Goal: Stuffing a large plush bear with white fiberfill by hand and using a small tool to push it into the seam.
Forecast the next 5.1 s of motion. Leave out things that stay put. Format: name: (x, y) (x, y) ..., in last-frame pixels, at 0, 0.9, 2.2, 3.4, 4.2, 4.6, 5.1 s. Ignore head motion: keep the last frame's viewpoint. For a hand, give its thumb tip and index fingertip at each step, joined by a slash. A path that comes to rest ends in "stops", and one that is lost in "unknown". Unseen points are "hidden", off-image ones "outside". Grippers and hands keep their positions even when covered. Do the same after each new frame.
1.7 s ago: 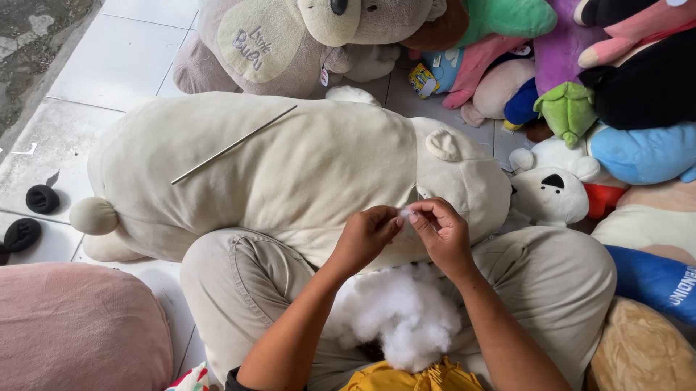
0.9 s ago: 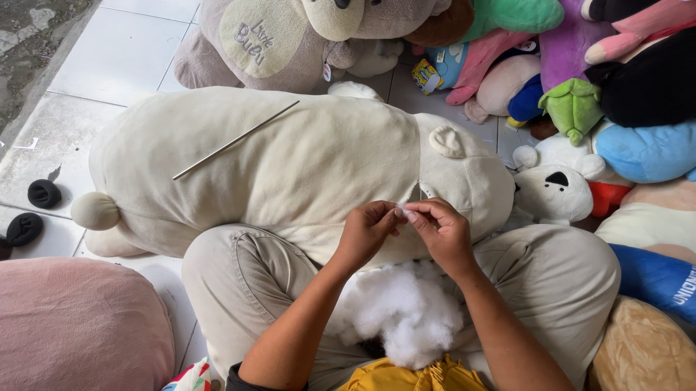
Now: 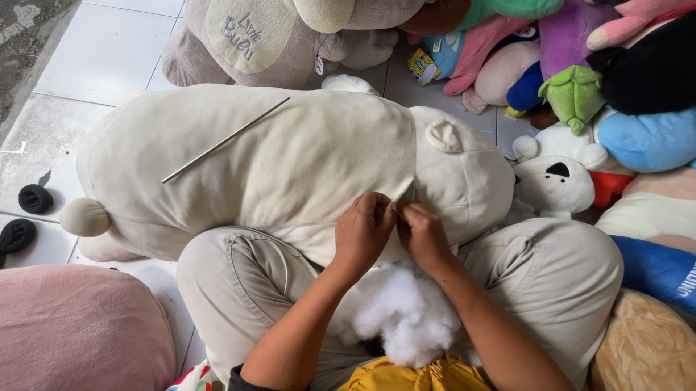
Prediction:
white fiberfill clump: (399, 310) (399, 310) (412, 331) (382, 309) (394, 311) (398, 324) (402, 313)
large cream plush bear: (296, 169) (308, 182) stops
small fiberfill tuft: hidden hidden hidden hidden hidden (406, 287) (435, 266)
left hand: (391, 207)/(386, 208) (390, 258)/(387, 235) (394, 327)/(372, 268) (385, 279)/(386, 272) (390, 286)/(387, 280) (399, 293)/(395, 282) (388, 288)/(387, 281)
right hand: (401, 217)/(397, 220) (447, 261)/(439, 250) (442, 275)/(429, 254) (410, 322)/(399, 285) (406, 319)/(415, 277) (412, 298)/(411, 282) (442, 266)/(439, 259)

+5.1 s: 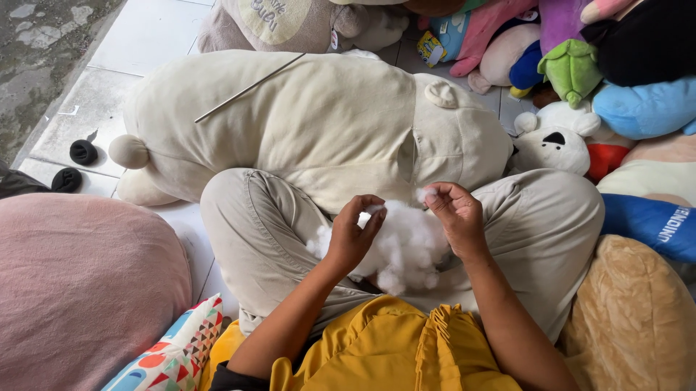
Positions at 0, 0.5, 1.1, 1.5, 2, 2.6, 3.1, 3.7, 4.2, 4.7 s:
large cream plush bear: (316, 128) (316, 128) (316, 122) (316, 119) (316, 120) (319, 113) stops
small fiberfill tuft: (424, 195) (453, 124) (418, 140) hidden hidden hidden hidden hidden hidden hidden
small fiberfill tuft: (374, 209) (386, 148) hidden hidden hidden hidden hidden hidden (382, 142) (403, 144)
left hand: (381, 212)/(380, 205) (378, 150)/(395, 138) (393, 140)/(386, 144) (393, 128)/(390, 140) (399, 130)/(394, 141) (400, 130)/(394, 141) (403, 129)/(398, 140) (401, 130)/(397, 141) (376, 131)/(393, 123) (389, 135)/(396, 127)
right hand: (430, 194)/(428, 190) (455, 125)/(467, 107) (423, 141)/(423, 132) (409, 143)/(409, 141) (403, 156)/(397, 140) (414, 147)/(400, 142) (410, 136)/(392, 138) (427, 124)/(396, 130) (399, 143)/(398, 129) (411, 147)/(413, 143)

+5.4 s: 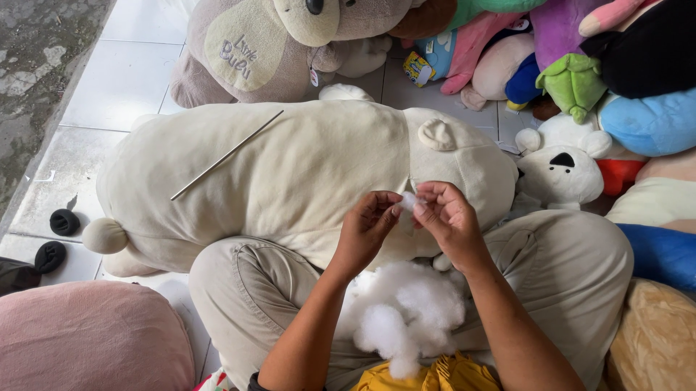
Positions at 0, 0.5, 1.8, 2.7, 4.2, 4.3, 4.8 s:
small fiberfill tuft: hidden (379, 204) hidden hidden (399, 211) (400, 211) (414, 201)
left hand: (399, 208)/(399, 200) (373, 198)/(381, 194) (392, 200)/(383, 205) (390, 195)/(389, 203) (400, 210)/(402, 213) (395, 211)/(398, 212) (397, 211)/(385, 206)
right hand: (417, 203)/(420, 190) (420, 203)/(420, 187) (411, 200)/(406, 194) (400, 216)/(386, 205) (402, 215)/(402, 207) (403, 215)/(402, 207) (420, 200)/(420, 198)

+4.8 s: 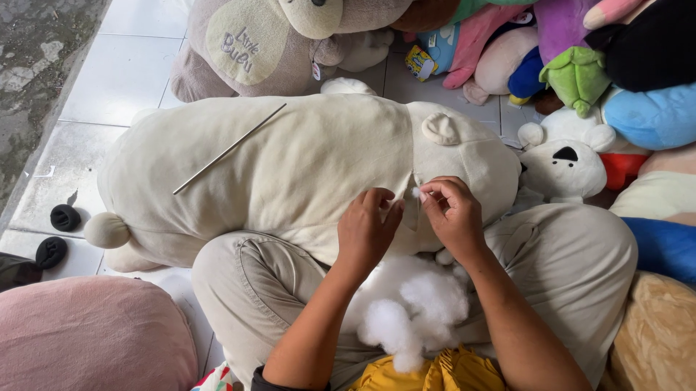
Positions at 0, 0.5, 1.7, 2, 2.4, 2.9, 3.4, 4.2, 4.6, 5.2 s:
white fiberfill clump: (406, 304) (406, 304) (404, 288) (398, 293) (400, 306) (398, 295) (397, 301) (405, 307) (412, 306) (406, 304)
large cream plush bear: (304, 174) (307, 169) (313, 193) (313, 193) (313, 193) (313, 193) (313, 193) (313, 193) (313, 193) (311, 176)
small fiberfill tuft: hidden hidden hidden hidden hidden hidden hidden (433, 276) (449, 247) (418, 202)
left hand: (400, 203)/(388, 199) (392, 198)/(386, 199) (372, 295)/(365, 267) (363, 288)/(347, 268) (393, 300)/(382, 274) (380, 293)/(377, 280) (380, 290)/(374, 280) (415, 289)/(413, 269) (412, 289)/(410, 269) (393, 209)/(382, 209)
right hand: (423, 192)/(423, 190) (401, 208)/(402, 206) (422, 267)/(434, 240) (425, 257)/(430, 249) (402, 280)/(399, 273) (435, 274)/(431, 257) (430, 302)/(424, 283) (430, 281)/(425, 265) (446, 254)/(447, 231) (425, 205)/(413, 193)

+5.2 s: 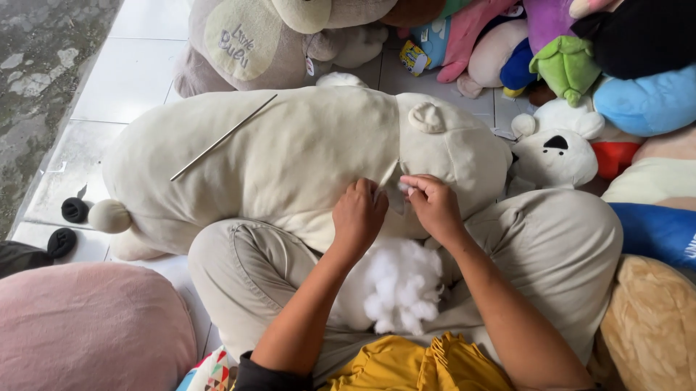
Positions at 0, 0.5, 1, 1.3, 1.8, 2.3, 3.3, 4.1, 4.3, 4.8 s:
left hand: (382, 194)/(371, 195) (379, 189)/(376, 192) (379, 186)/(376, 190) (382, 188)/(378, 192) (379, 188)/(375, 191) (384, 193)/(378, 195) (416, 304)/(419, 272) (400, 212)/(390, 197) (385, 191)/(373, 190) (380, 186)/(378, 190)
right hand: (412, 190)/(401, 178) (383, 196)/(369, 187) (383, 195)/(374, 191) (376, 204)/(375, 211) (386, 193)/(378, 191) (385, 210)/(384, 215) (434, 291)/(433, 291) (420, 204)/(427, 212) (405, 196)/(411, 204) (398, 198)/(393, 188)

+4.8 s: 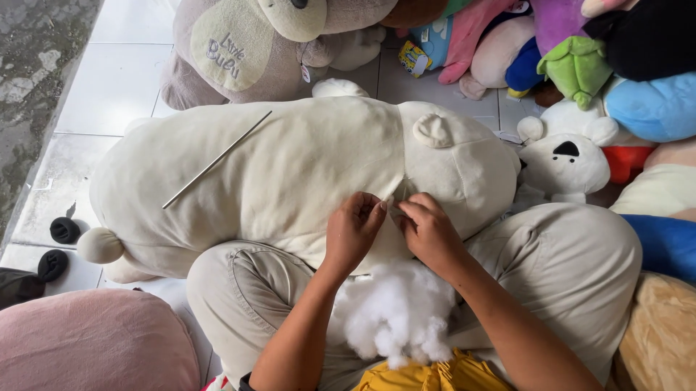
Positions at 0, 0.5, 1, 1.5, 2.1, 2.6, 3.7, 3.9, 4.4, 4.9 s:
small fiberfill tuft: hidden hidden hidden hidden hidden (402, 249) (380, 224) (387, 225) (403, 221) (400, 218)
left hand: (383, 206)/(380, 208) (384, 205)/(381, 207) (385, 206)/(383, 209) (385, 207)/(380, 209) (397, 242)/(397, 234) (404, 259)/(401, 244) (376, 208)/(376, 212) (376, 207)/(380, 207) (396, 216)/(403, 217) (401, 220)/(397, 217)
right hand: (402, 216)/(396, 205) (364, 242)/(362, 220) (357, 249)/(362, 225) (369, 249)/(367, 225) (401, 268)/(406, 262) (406, 255)/(411, 253) (398, 274)/(398, 271) (397, 264)/(399, 254) (404, 218)/(405, 208) (406, 218)/(396, 211)

